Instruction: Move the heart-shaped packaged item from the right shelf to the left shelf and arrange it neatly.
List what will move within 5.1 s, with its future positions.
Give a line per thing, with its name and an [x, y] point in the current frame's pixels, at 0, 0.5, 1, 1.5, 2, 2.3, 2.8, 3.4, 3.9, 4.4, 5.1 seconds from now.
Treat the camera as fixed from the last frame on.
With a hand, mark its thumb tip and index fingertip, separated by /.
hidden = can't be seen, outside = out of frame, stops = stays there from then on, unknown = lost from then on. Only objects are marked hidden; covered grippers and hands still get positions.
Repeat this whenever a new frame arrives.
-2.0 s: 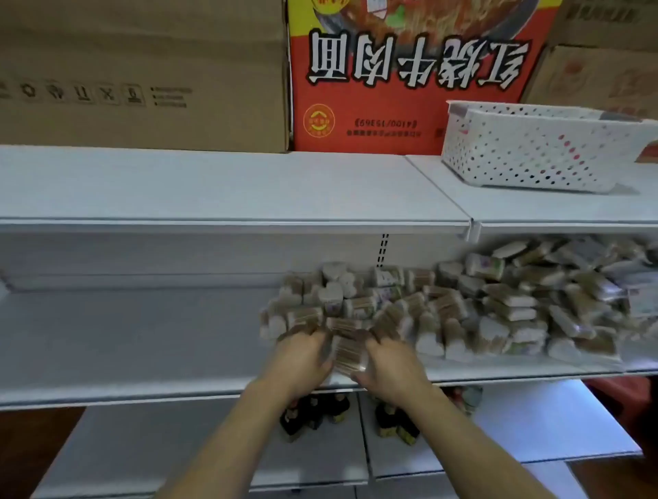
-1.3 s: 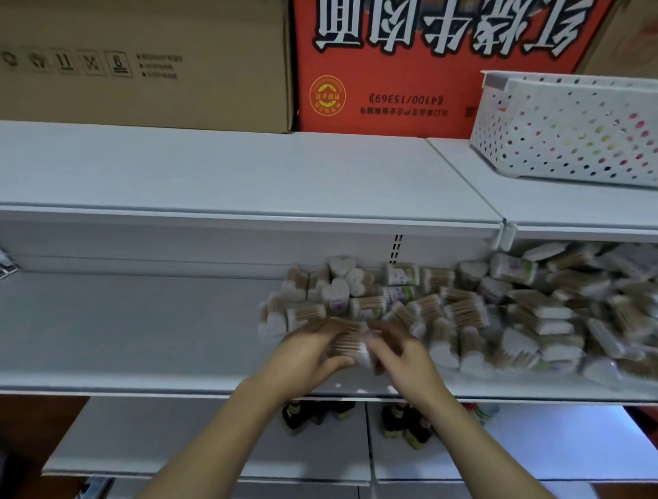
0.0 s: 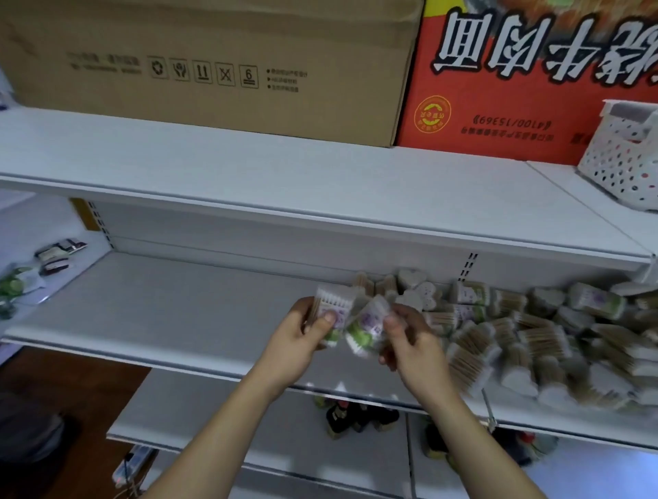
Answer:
heart-shaped cotton swab box: [331, 314] [180, 312] [42, 290] [39, 262] [37, 261] [37, 260] [66, 268] [103, 256] stops
heart-shaped cotton swab box: [368, 326] [204, 320] [120, 262] [115, 248] [120, 244] stops
left hand: [332, 313]/[332, 305] [177, 307]/[183, 300] [38, 283]/[43, 274] [29, 274]/[30, 262] [24, 276]/[28, 264] [22, 265]/[33, 258] [43, 272]/[64, 257] [74, 267]/[94, 255] [76, 264]/[87, 251] [185, 300]/[196, 270] [347, 337]/[339, 319]
right hand: [387, 317]/[383, 307] [200, 302]/[212, 287] [98, 264]/[120, 246] [106, 252]/[115, 244] [121, 264]/[117, 231] [98, 246]/[102, 240] [42, 267]/[59, 252] [108, 266]/[110, 247] [105, 270]/[114, 239] [209, 332]/[240, 307] [375, 365]/[385, 338]

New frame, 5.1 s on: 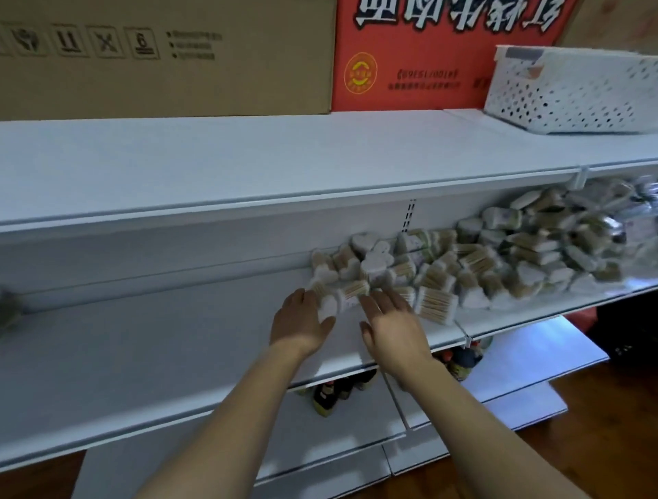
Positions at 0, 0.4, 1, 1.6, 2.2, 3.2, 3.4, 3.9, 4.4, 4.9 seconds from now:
heart-shaped cotton swab box: [325, 303] [321, 301] [304, 288] [270, 310] [76, 395] outside outside outside outside outside
heart-shaped cotton swab box: [353, 294] [351, 295] [348, 295] [318, 285] [148, 374] outside outside outside stops
left hand: [333, 316]/[316, 302] [318, 310]/[313, 295] [319, 293]/[300, 283] [273, 305]/[252, 286] [90, 401]/[56, 364] outside outside outside outside outside
right hand: [368, 331]/[368, 303] [342, 302]/[326, 283] [347, 271]/[338, 256] [318, 276]/[319, 262] [134, 373]/[129, 347] outside outside outside outside outside

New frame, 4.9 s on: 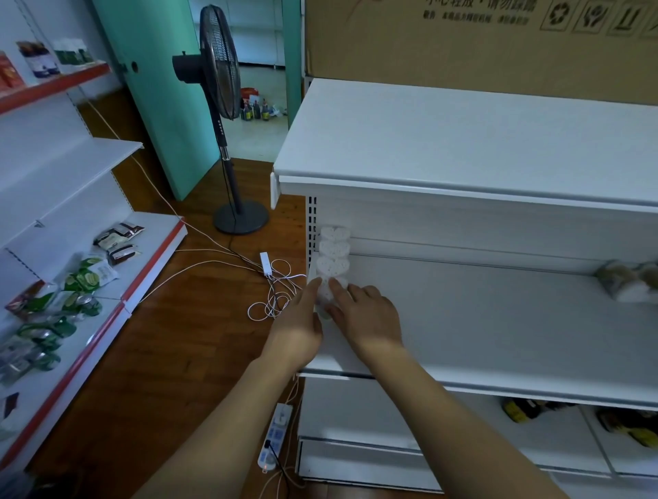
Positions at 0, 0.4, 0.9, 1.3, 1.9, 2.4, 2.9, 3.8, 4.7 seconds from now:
heart-shaped cotton swab box: outside outside outside outside outside outside outside [423, 362] [301, 342]
heart-shaped cotton swab box: outside outside outside outside outside outside outside [471, 340] [333, 323]
left hand: [313, 312]/[319, 274] [350, 286]/[341, 256] [591, 327]/[554, 315] outside outside outside outside [434, 356]/[422, 345] [306, 343]/[299, 324]
right hand: [331, 308]/[339, 295] [379, 305]/[388, 282] [620, 346]/[626, 320] outside outside outside outside [475, 334]/[466, 304] [334, 340]/[330, 313]

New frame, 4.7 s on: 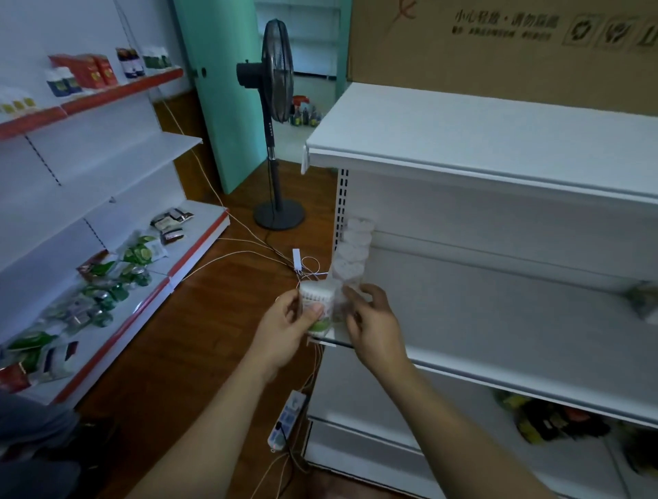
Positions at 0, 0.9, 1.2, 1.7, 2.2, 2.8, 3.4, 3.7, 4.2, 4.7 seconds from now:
heart-shaped cotton swab box: [316, 306] [343, 297] [383, 287] [389, 266] [382, 246] [384, 240] stops
left hand: [320, 307]/[316, 291] [347, 298]/[342, 273] [379, 295]/[377, 271] [344, 301]/[364, 270] [340, 316]/[355, 284] [354, 307]/[360, 268] [379, 286]/[372, 252] [462, 297]/[450, 263] outside outside/[654, 302]
right hand: [346, 314]/[345, 290] [371, 298]/[364, 269] [385, 292]/[390, 272] [389, 273]/[399, 267] [392, 271]/[394, 236] [391, 270]/[392, 229] [402, 264]/[412, 231] [479, 299]/[498, 270] outside outside

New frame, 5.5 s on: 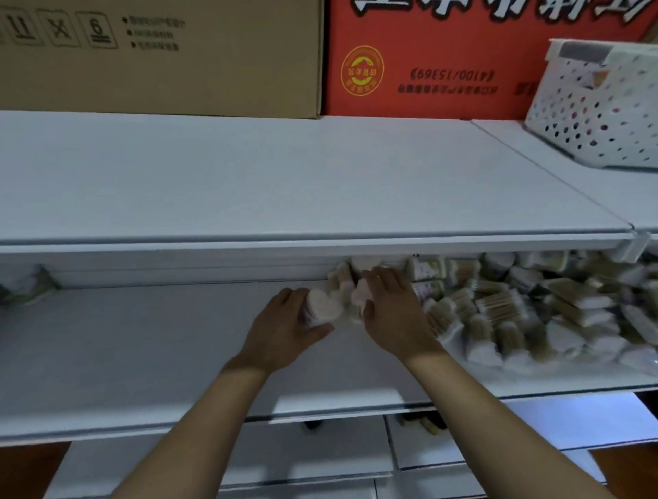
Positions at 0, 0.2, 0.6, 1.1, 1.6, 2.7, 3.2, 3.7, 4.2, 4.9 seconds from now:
heart-shaped cotton swab box: [322, 307] [310, 309] [288, 321] [149, 373] outside outside outside outside outside outside
heart-shaped cotton swab box: [361, 298] [360, 303] [327, 317] [198, 358] [20, 372] [7, 305] [8, 300] [6, 297] stops
left hand: [331, 325]/[314, 298] [323, 323]/[303, 293] [292, 326]/[281, 295] [123, 371]/[138, 323] outside outside outside outside outside outside
right hand: [369, 303]/[366, 276] [383, 319]/[366, 298] [325, 322]/[325, 290] [202, 347]/[190, 324] [9, 365]/[5, 339] [24, 326]/[11, 296] [25, 326]/[6, 285] outside outside outside/[1, 315]

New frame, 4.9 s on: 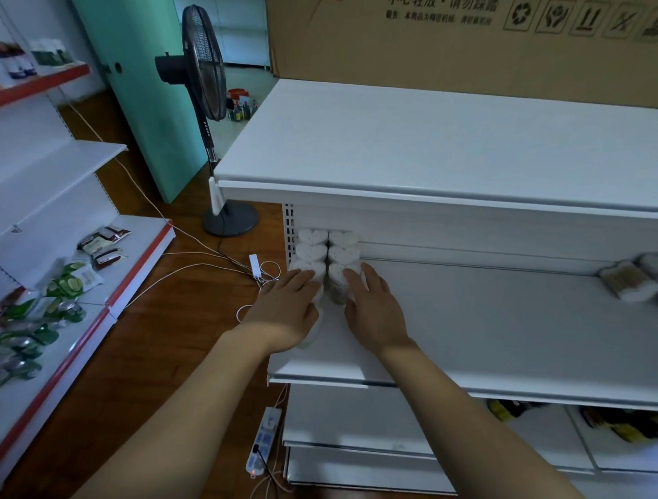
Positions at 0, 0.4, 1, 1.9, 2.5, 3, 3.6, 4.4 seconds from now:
heart-shaped cotton swab box: outside outside outside outside outside outside outside [503, 304]
heart-shaped cotton swab box: outside outside outside outside outside outside outside [495, 305]
left hand: [313, 301]/[319, 274] [378, 281]/[365, 249] outside/[648, 293] outside outside outside outside/[647, 311] [471, 309]/[444, 277]
right hand: [352, 310]/[349, 277] [399, 302]/[408, 275] outside outside outside outside outside [498, 323]/[502, 286]

